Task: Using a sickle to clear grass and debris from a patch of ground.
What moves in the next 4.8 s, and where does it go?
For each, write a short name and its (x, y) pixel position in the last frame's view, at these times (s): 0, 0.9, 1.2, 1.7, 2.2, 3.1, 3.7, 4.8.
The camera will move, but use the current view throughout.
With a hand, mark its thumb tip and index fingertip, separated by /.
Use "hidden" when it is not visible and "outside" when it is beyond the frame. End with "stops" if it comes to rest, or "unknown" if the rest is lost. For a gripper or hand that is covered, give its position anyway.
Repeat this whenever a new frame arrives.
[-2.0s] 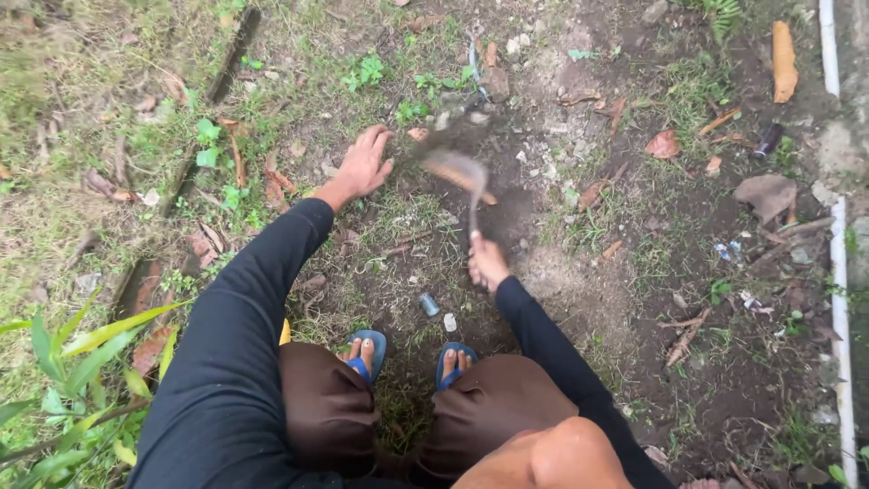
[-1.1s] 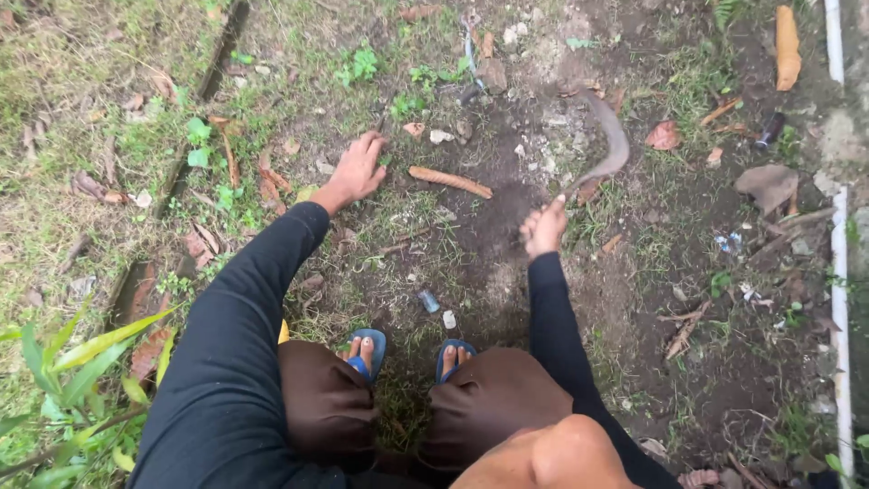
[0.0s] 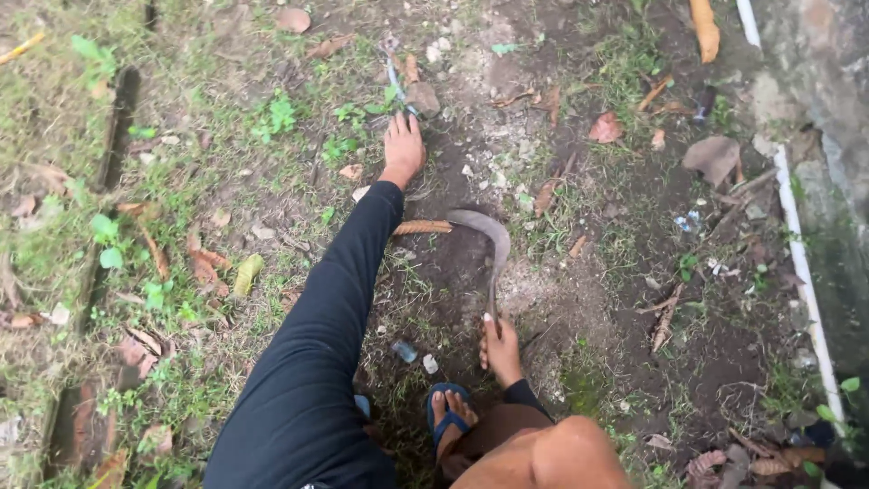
curved sickle: (498, 261) (501, 269) (507, 284) (529, 296) (571, 312) (409, 216) (362, 251) (399, 200)
pale blue and dark plastic scrap: (396, 84) (416, 97) (430, 103) (712, 266) outside hidden hidden hidden
left hand: (420, 144)/(415, 114) (422, 140)/(419, 137) (429, 138)/(424, 129) (711, 280)/(716, 268) (600, 260)/(588, 258) (291, 288)/(289, 276) (300, 294)/(302, 287) (309, 301)/(311, 288)
right hand: (486, 317)/(485, 332) (487, 326)/(482, 331) (496, 342)/(494, 354) (511, 358)/(506, 369) (543, 365)/(535, 369) (411, 261)/(412, 281) (384, 292)/(394, 310) (413, 240)/(417, 259)

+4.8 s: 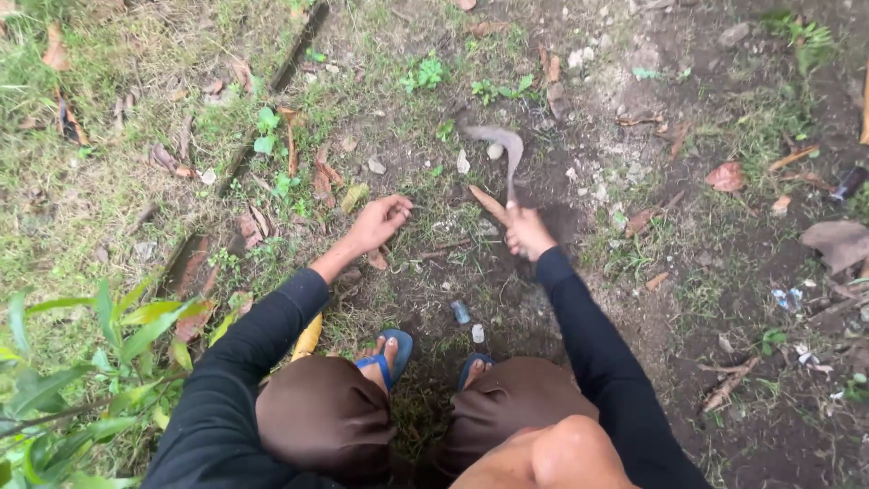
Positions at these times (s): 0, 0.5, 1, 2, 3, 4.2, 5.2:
curved sickle: (513, 160) (484, 219) (453, 228) (633, 122) (478, 142) (539, 142) (531, 151)
long rolled brown dry leaf: (490, 205) (490, 205) (489, 219) (461, 255) stops
right hand: (511, 201)/(507, 221) (491, 269)/(493, 287) (457, 272)/(460, 293) (566, 167)/(556, 179) (476, 203)/(475, 208) (529, 194)/(525, 210) (503, 200)/(502, 216)

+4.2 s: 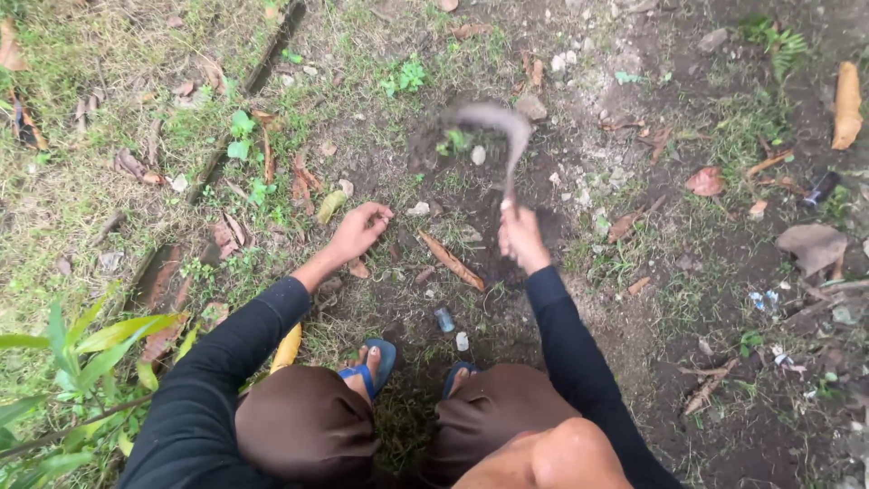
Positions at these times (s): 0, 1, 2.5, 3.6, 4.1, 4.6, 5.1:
curved sickle: (516, 149) (509, 158) (500, 90) (387, 154) (421, 125) (437, 123) (512, 87)
left hand: (383, 223)/(389, 215) (385, 226)/(391, 219) (363, 226)/(368, 219) (361, 231)/(365, 227) (365, 232)/(369, 226) (360, 233)/(366, 227) (368, 234)/(373, 228)
right hand: (508, 201)/(505, 217) (483, 207)/(482, 223) (481, 145)/(475, 159) (396, 209)/(403, 219) (420, 174)/(425, 187) (431, 170)/(433, 189) (487, 148)/(486, 166)

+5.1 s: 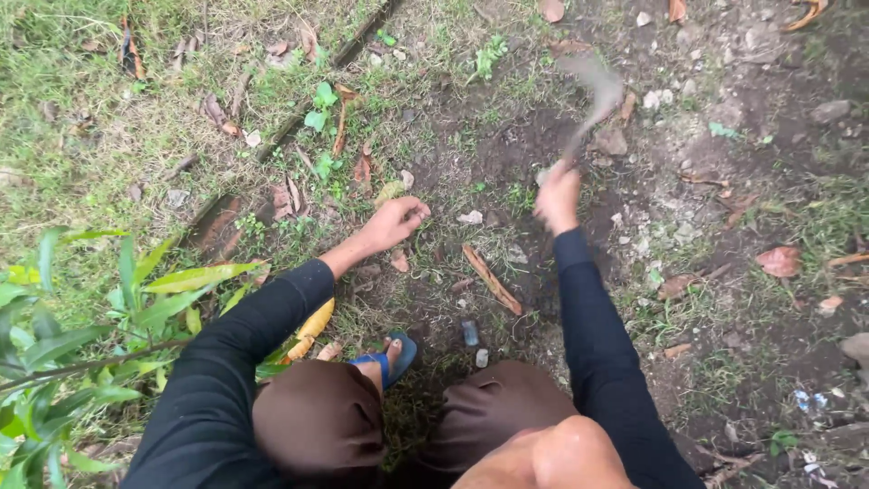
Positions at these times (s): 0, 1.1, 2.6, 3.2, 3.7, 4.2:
curved sickle: (600, 109) (605, 102) (410, 219) (392, 201) (397, 163) (475, 107)
thin orange-brown stick: (341, 130) (341, 130) (341, 130) (319, 148) (321, 160) hidden
left hand: (420, 218)/(425, 214) (423, 215)/(430, 212) (364, 219)/(363, 197) (354, 219)/(344, 199) (351, 231)/(343, 209) (336, 238)/(338, 207)
right hand: (558, 163)/(551, 180) (551, 166)/(540, 170) (411, 268)/(414, 277) (400, 248)/(400, 264) (406, 209)/(415, 237) (452, 178)/(451, 196)

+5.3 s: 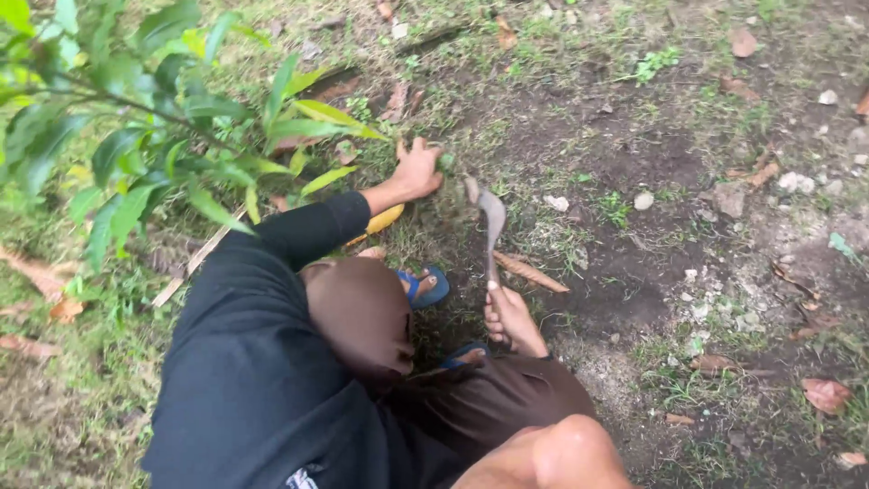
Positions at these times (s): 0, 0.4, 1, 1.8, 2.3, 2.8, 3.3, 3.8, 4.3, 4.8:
curved sickle: (493, 234) (618, 220) (594, 238) (713, 264) (693, 251) (609, 145) (572, 194) (541, 187) (622, 144) (712, 134)
thin orange-brown stick: hidden (457, 144) (452, 247) stops
left hand: (438, 178)/(439, 158) (452, 194)/(466, 176) (527, 242)/(539, 218) (606, 243)/(601, 247) (593, 245)/(599, 241) (565, 206)/(572, 200) (485, 198)/(488, 187) (512, 203)/(519, 192) (483, 191)/(487, 176) (476, 187)/(479, 174)
right hand: (490, 287)/(488, 304) (585, 289)/(589, 297) (594, 302)/(598, 309) (684, 310)/(693, 322) (675, 313)/(681, 324) (568, 206)/(563, 220) (540, 251)/(534, 266) (523, 253)/(519, 260) (571, 204)/(562, 221) (618, 185)/(602, 195)

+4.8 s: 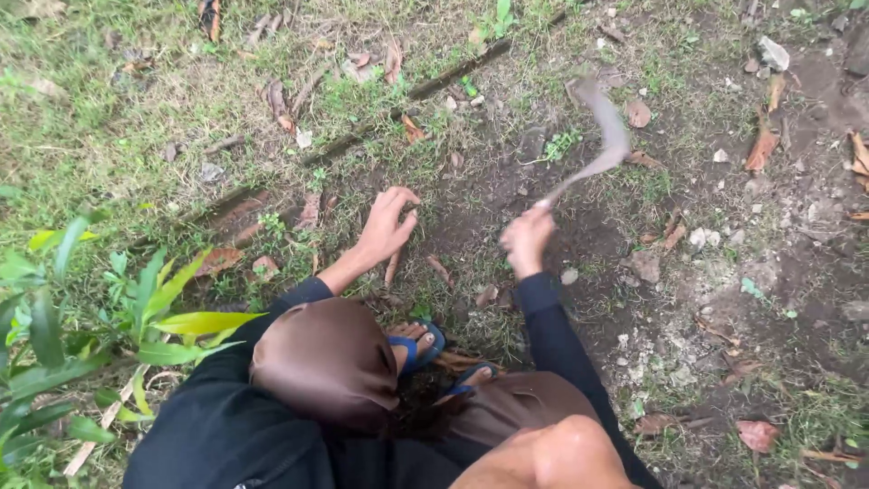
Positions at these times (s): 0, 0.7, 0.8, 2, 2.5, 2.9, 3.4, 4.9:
curved sickle: (608, 156) (489, 211) (485, 225) (519, 207) (458, 196) (494, 155) (559, 150) (463, 242)
left hand: (412, 215)/(414, 202) (411, 210)/(414, 197) (402, 210)/(406, 199) (414, 225)/(403, 208) (408, 195)/(417, 192) (386, 196)/(370, 204) (374, 196)/(374, 185) (438, 193)/(442, 179)
right hand: (540, 205)/(528, 214) (472, 265)/(469, 280) (478, 281)/(476, 293) (506, 272)/(503, 285) (448, 254)/(442, 260) (466, 212)/(455, 228) (486, 209)/(482, 217) (468, 305)/(468, 313)

